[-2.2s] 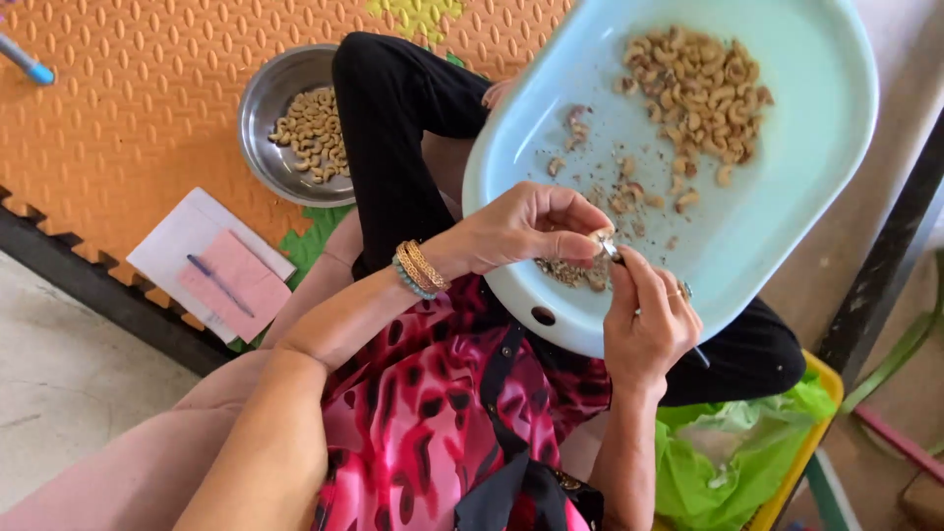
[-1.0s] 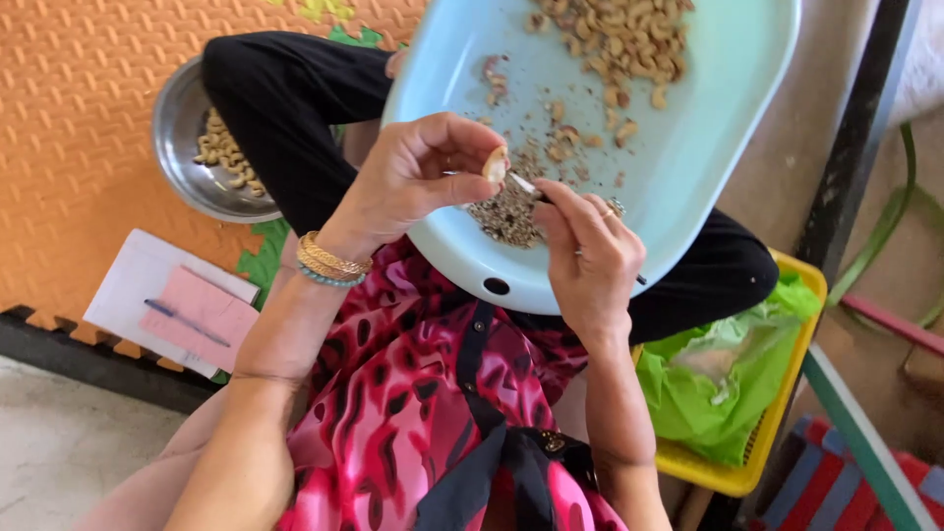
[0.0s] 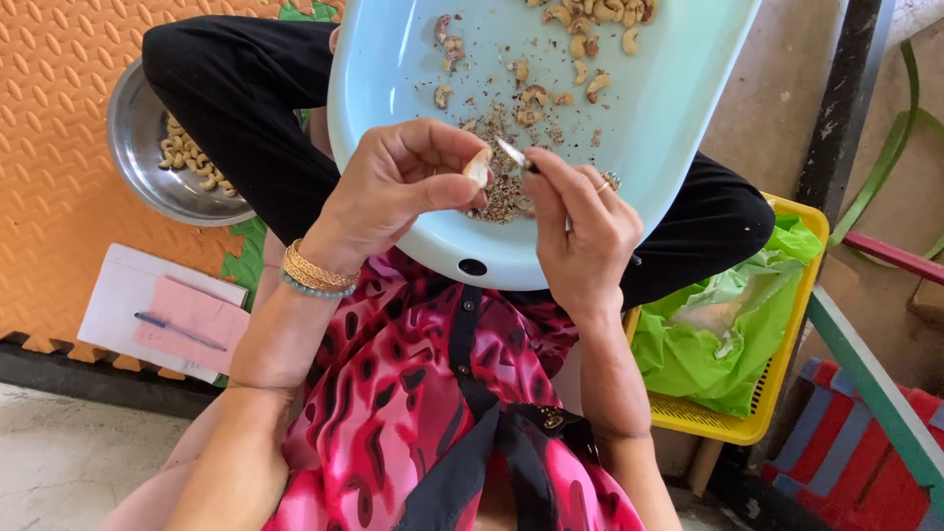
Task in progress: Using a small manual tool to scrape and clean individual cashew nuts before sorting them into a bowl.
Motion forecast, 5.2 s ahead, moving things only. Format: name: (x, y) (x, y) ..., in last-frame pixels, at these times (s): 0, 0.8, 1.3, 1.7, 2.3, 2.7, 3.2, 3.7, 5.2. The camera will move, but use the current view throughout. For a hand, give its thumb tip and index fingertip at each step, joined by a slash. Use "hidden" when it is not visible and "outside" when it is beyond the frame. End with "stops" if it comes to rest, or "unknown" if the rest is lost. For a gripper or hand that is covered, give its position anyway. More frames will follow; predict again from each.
small black-handled scraping knife: (528, 165) (506, 182) (528, 169) (526, 173) (506, 182) (568, 151) (603, 151) (600, 154) (574, 158)
pale cashew nut: (476, 167) (471, 168) (473, 169) (457, 153) (473, 165) (394, 151) hidden hidden hidden
cashew nut with brown skin patches: (519, 69) (519, 69) (519, 69) (519, 69) (519, 69) (519, 69) (519, 69) hidden (541, 148)
left hand: (476, 190)/(484, 151) (463, 177)/(479, 153) (459, 174)/(483, 158) (436, 149)/(475, 145) (455, 163)/(480, 154) (382, 164)/(397, 135) (160, 82)/(73, 32) (503, 69)/(520, 72) (527, 173)/(544, 138)
right hand: (533, 171)/(526, 154) (515, 186)/(508, 172) (533, 175)/(528, 159) (533, 180)/(524, 163) (514, 187)/(506, 168) (577, 164)/(577, 144) (605, 160)/(608, 145) (601, 162)/(606, 150) (547, 151)/(561, 142)

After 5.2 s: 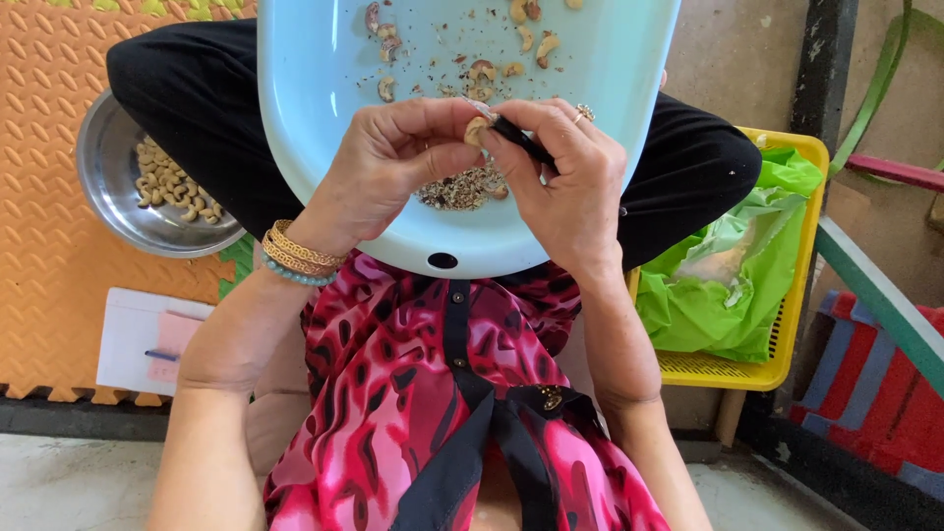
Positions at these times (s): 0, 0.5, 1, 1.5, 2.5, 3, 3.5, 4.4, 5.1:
small black-handled scraping knife: (513, 134) (489, 152) (491, 153) (489, 157) (484, 160) (481, 145) (482, 157) (479, 149) (486, 149)
cashew nut with brown skin patches: (475, 130) (457, 129) (461, 131) (460, 134) (457, 136) (455, 130) (455, 134) stops
left hand: (471, 157)/(483, 117) (444, 145)/(468, 107) (458, 156)/(466, 122) (459, 160)/(462, 131) (460, 159)/(459, 135) (459, 152)/(457, 130) (452, 156)/(455, 134) stops
right hand: (485, 131)/(497, 119) (494, 161)/(489, 144) (494, 161)/(493, 141) (493, 162)/(492, 146) (488, 166)/(492, 149) (482, 153)/(493, 134) (487, 164)/(485, 148) (482, 156)/(493, 137) (489, 156)/(494, 140)

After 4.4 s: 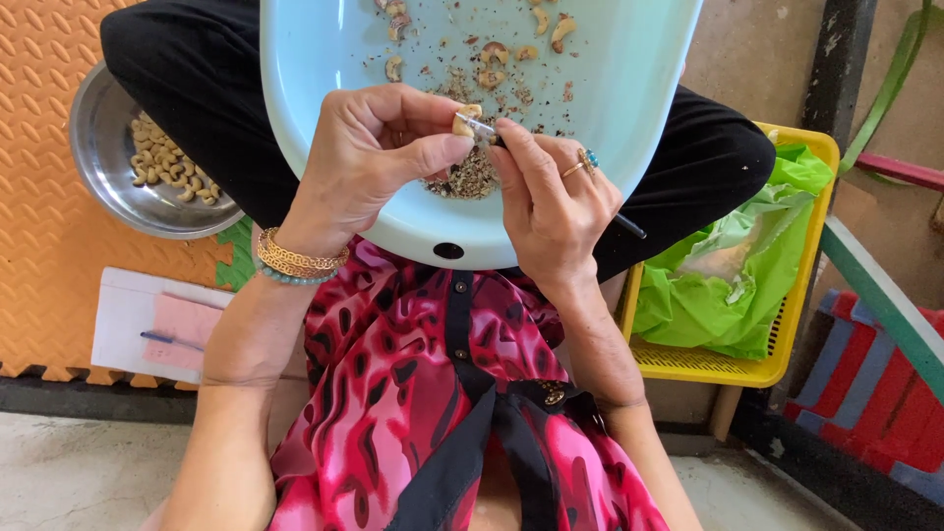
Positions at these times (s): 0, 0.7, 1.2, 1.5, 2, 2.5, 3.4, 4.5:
small black-handled scraping knife: (493, 136) (501, 136) (496, 130) (513, 130) (494, 144) (490, 141) (492, 155) (497, 144)
right hand: (496, 144)/(508, 124) (504, 144)/(509, 127) (497, 138)/(511, 117) (513, 142)/(521, 121) (495, 152)/(501, 131) (493, 149)/(495, 134) (494, 162)/(496, 145) (495, 150)/(506, 132)

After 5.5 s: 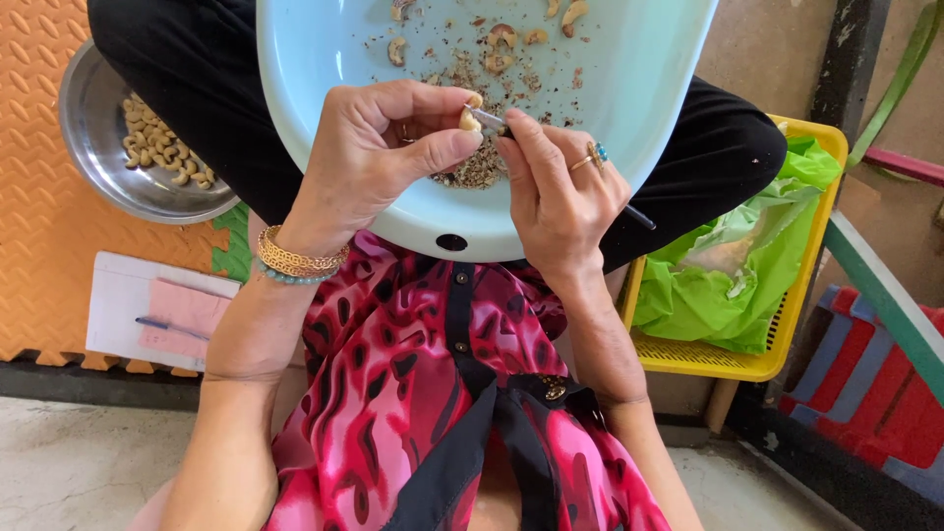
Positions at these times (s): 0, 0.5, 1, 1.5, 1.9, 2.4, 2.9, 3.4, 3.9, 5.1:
left hand: (477, 142)/(477, 101) (459, 143)/(475, 101) (460, 144)/(470, 99) (457, 136)/(466, 95) (449, 126)/(468, 88) (448, 136)/(466, 96) (447, 140)/(463, 102) (460, 146)/(471, 99) (454, 138)/(472, 100) (456, 139)/(463, 108)
right hand: (502, 134)/(515, 114) (520, 145)/(519, 122) (503, 149)/(502, 132) (495, 142)/(507, 123) (507, 144)/(511, 122) (497, 147)/(502, 130) (515, 136)/(532, 112) (501, 149)/(506, 131) (502, 142)/(512, 122) (496, 150)/(503, 132)

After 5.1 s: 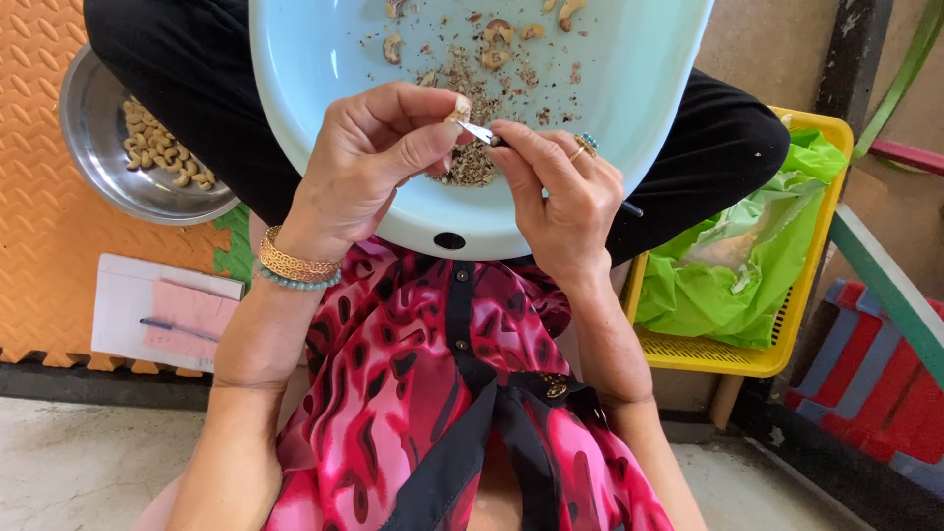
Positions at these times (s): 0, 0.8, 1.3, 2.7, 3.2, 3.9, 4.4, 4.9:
small black-handled scraping knife: (493, 139) (488, 132) (492, 127) (498, 137) (538, 122) (524, 140) (533, 126) (509, 149)
cashew nut with brown skin patches: (459, 114) (451, 119) (451, 120) (462, 113) (445, 107) (483, 144) (479, 131) (468, 129)
left hand: (452, 135)/(459, 104) (437, 130)/(453, 111) (440, 129)/(456, 114) (454, 130)/(465, 106) (428, 110)/(455, 114) (466, 146)/(488, 144) (468, 148)/(480, 130) (462, 146)/(467, 125)
right hand: (493, 146)/(500, 128) (488, 141)/(501, 120) (490, 138)/(506, 115) (499, 143)/(511, 122) (537, 129)/(535, 112) (494, 146)/(496, 112) (538, 131)/(519, 116) (515, 156)/(506, 140)

